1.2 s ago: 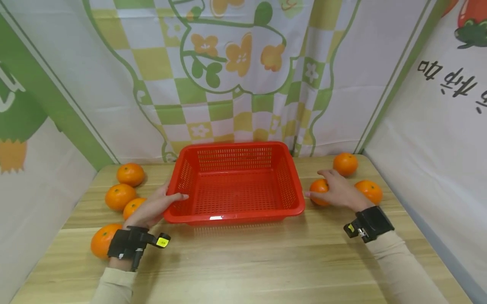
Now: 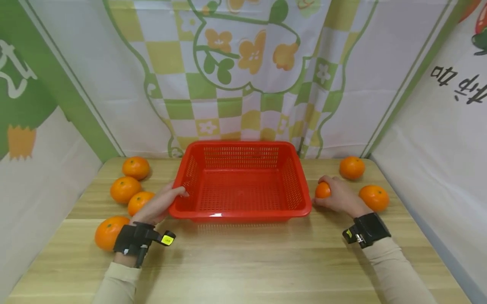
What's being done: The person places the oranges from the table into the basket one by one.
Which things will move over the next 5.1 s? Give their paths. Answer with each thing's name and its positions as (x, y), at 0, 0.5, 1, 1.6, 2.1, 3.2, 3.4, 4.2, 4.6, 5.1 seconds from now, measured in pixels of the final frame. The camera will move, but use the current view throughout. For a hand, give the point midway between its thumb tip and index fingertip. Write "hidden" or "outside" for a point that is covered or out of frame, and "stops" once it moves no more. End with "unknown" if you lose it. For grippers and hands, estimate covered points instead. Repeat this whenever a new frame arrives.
orange: (325, 193) (325, 193) (325, 193) (325, 193) (327, 191) (325, 179) (324, 176) (322, 166) (319, 161) (314, 157)
right hand: (308, 191) (308, 191) (308, 191) (307, 192) (310, 190) (307, 178) (306, 176) (304, 166) (301, 162) (295, 158)

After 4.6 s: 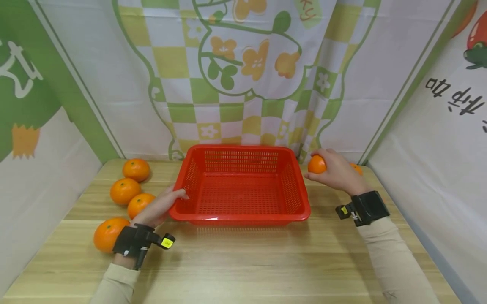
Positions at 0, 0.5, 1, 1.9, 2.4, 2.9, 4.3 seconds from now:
orange: (318, 166) (314, 162) (306, 159) (295, 160) (285, 160) (278, 160) (259, 160)
right hand: (300, 166) (295, 163) (288, 162) (277, 161) (269, 161) (262, 162) (243, 162)

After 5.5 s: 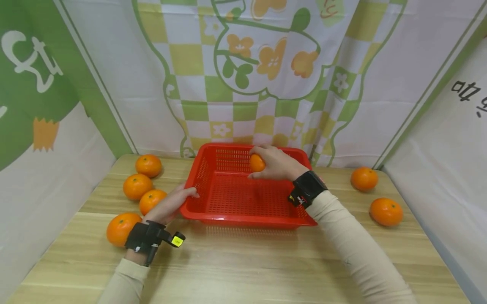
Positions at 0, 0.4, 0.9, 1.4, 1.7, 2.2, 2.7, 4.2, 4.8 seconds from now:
orange: (259, 164) (252, 166) (246, 171) (241, 173) (238, 174) (232, 176) (227, 176) (221, 176) (221, 177)
right hand: (243, 166) (238, 170) (231, 174) (228, 176) (225, 177) (219, 179) (214, 179) (209, 180) (208, 179)

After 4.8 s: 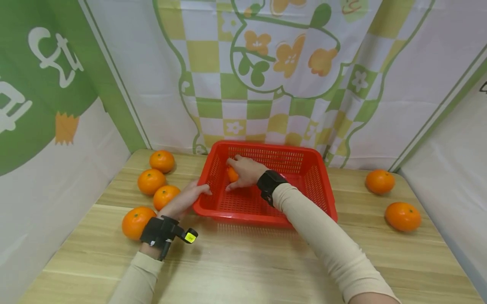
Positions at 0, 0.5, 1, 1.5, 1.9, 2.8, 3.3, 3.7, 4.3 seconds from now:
right hand: (220, 176) (219, 174) (222, 171) (225, 171) (235, 167) (252, 163) (264, 161) (276, 162) (292, 168)

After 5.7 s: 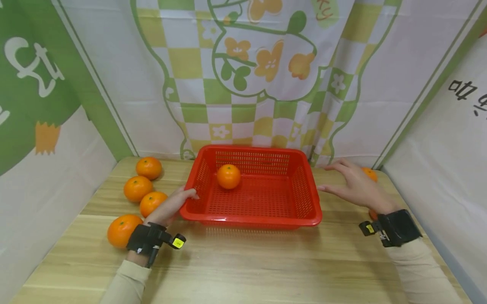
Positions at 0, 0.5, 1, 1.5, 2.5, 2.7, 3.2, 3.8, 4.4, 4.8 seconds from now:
right hand: (314, 179) (323, 183) (332, 188) (339, 190) (354, 197) (357, 198) (358, 201) stops

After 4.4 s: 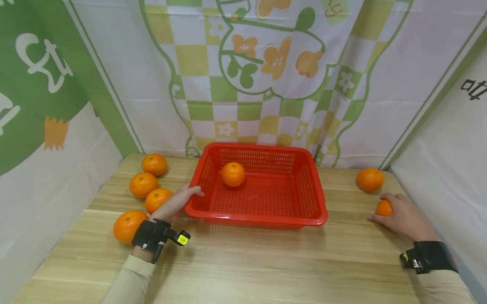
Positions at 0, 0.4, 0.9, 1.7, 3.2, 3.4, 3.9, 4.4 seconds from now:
orange: (387, 210) (386, 210) (386, 210) (387, 211) (381, 204) (378, 203) (372, 200) (366, 196)
right hand: (364, 205) (365, 206) (365, 206) (365, 208) (360, 201) (357, 199) (352, 198) (345, 194)

